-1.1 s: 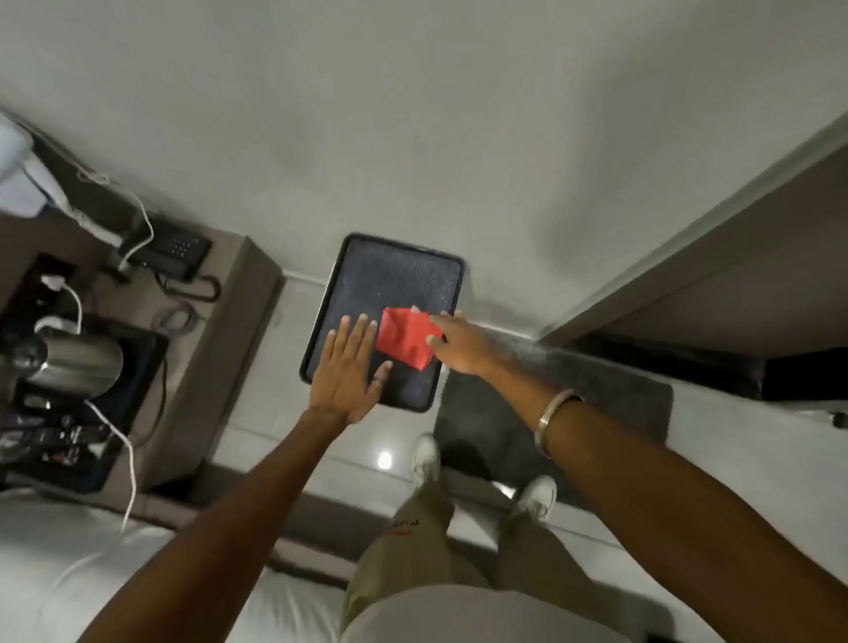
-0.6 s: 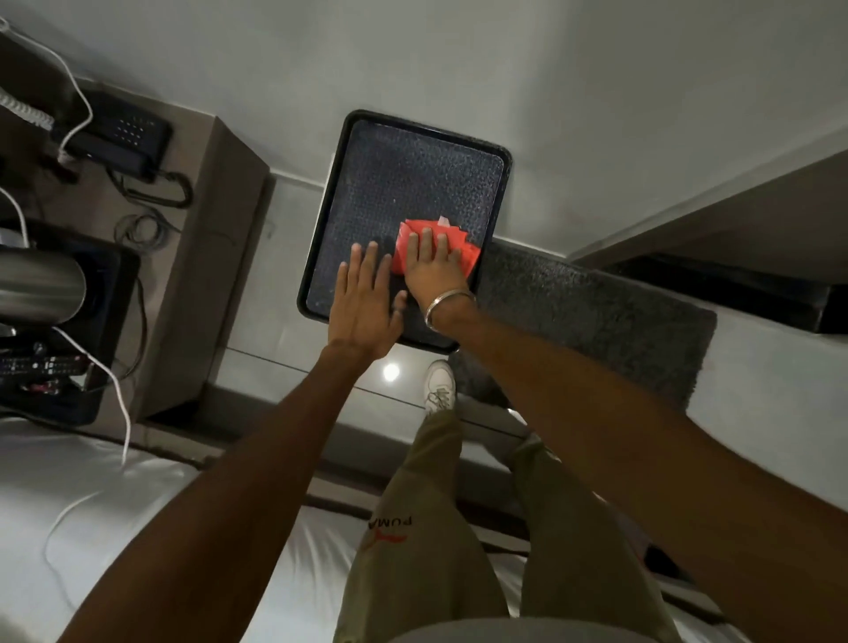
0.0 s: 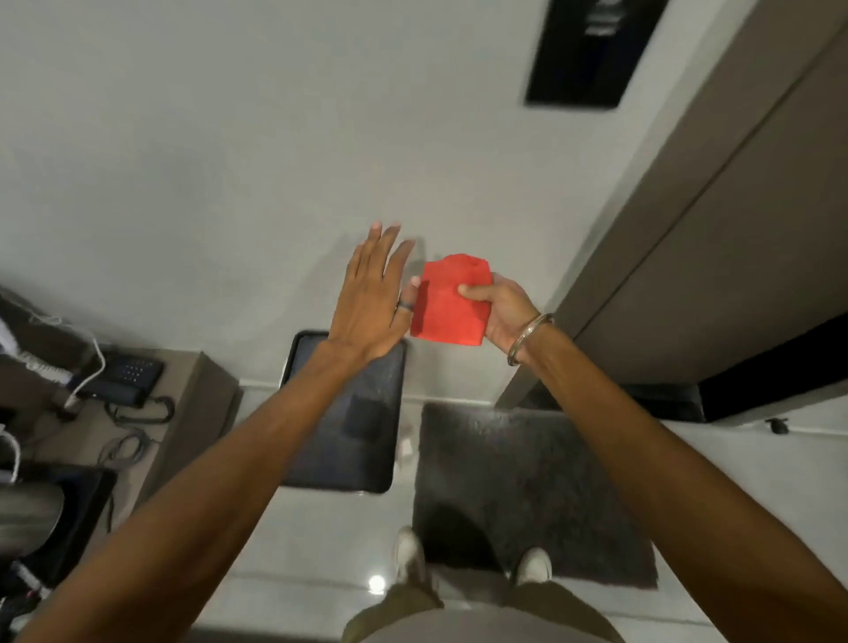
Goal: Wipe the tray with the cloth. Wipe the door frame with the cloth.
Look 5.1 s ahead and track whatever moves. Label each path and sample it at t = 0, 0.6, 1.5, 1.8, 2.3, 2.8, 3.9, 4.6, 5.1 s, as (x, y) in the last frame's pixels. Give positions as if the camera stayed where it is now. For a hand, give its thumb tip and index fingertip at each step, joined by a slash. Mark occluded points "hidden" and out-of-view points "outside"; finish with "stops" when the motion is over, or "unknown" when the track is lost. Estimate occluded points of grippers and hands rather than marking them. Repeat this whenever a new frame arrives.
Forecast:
red cloth: (452, 301) outside outside outside outside outside hidden hidden hidden
left hand: (417, 272)/(413, 234) outside outside outside outside unknown
right hand: (464, 288)/(463, 272) (732, 81)/outside outside outside outside outside unknown

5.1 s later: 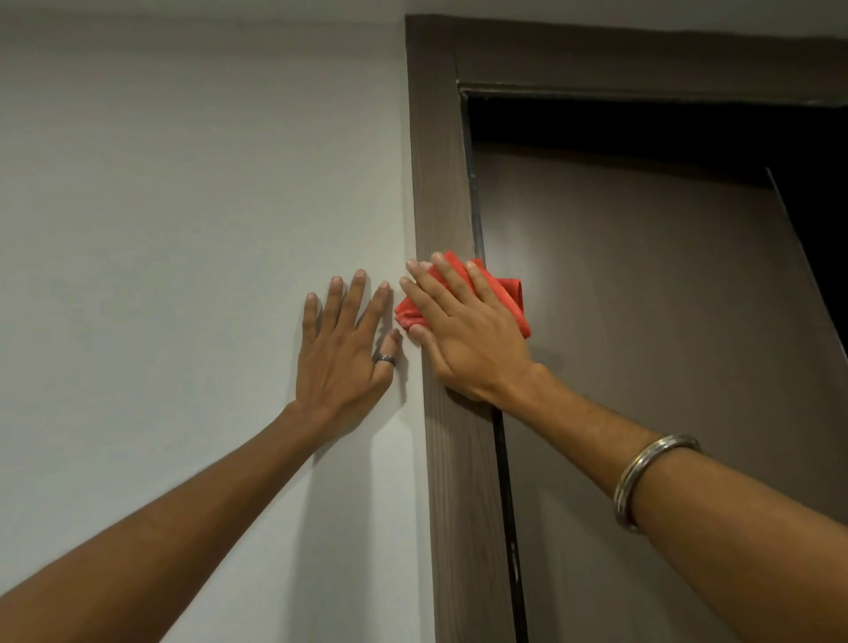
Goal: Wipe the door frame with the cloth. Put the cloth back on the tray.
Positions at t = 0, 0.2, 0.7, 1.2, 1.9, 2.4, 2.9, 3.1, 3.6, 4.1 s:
red cloth: (462, 297) (458, 254) (451, 171) (448, 166) (462, 331) (468, 450) outside outside outside hidden
left hand: (390, 336)/(376, 280) (388, 300)/(369, 248) (392, 282)/(372, 232) (390, 290)/(372, 235) (393, 448)/(377, 386) (402, 555)/(383, 482) (408, 618)/(392, 534) outside/(391, 561) outside unknown
right hand: (410, 321)/(408, 271) (415, 273)/(417, 220) (409, 176)/(415, 142) (408, 164)/(421, 131) (415, 330)/(460, 282) (419, 447)/(475, 399) outside/(498, 608) outside outside unknown

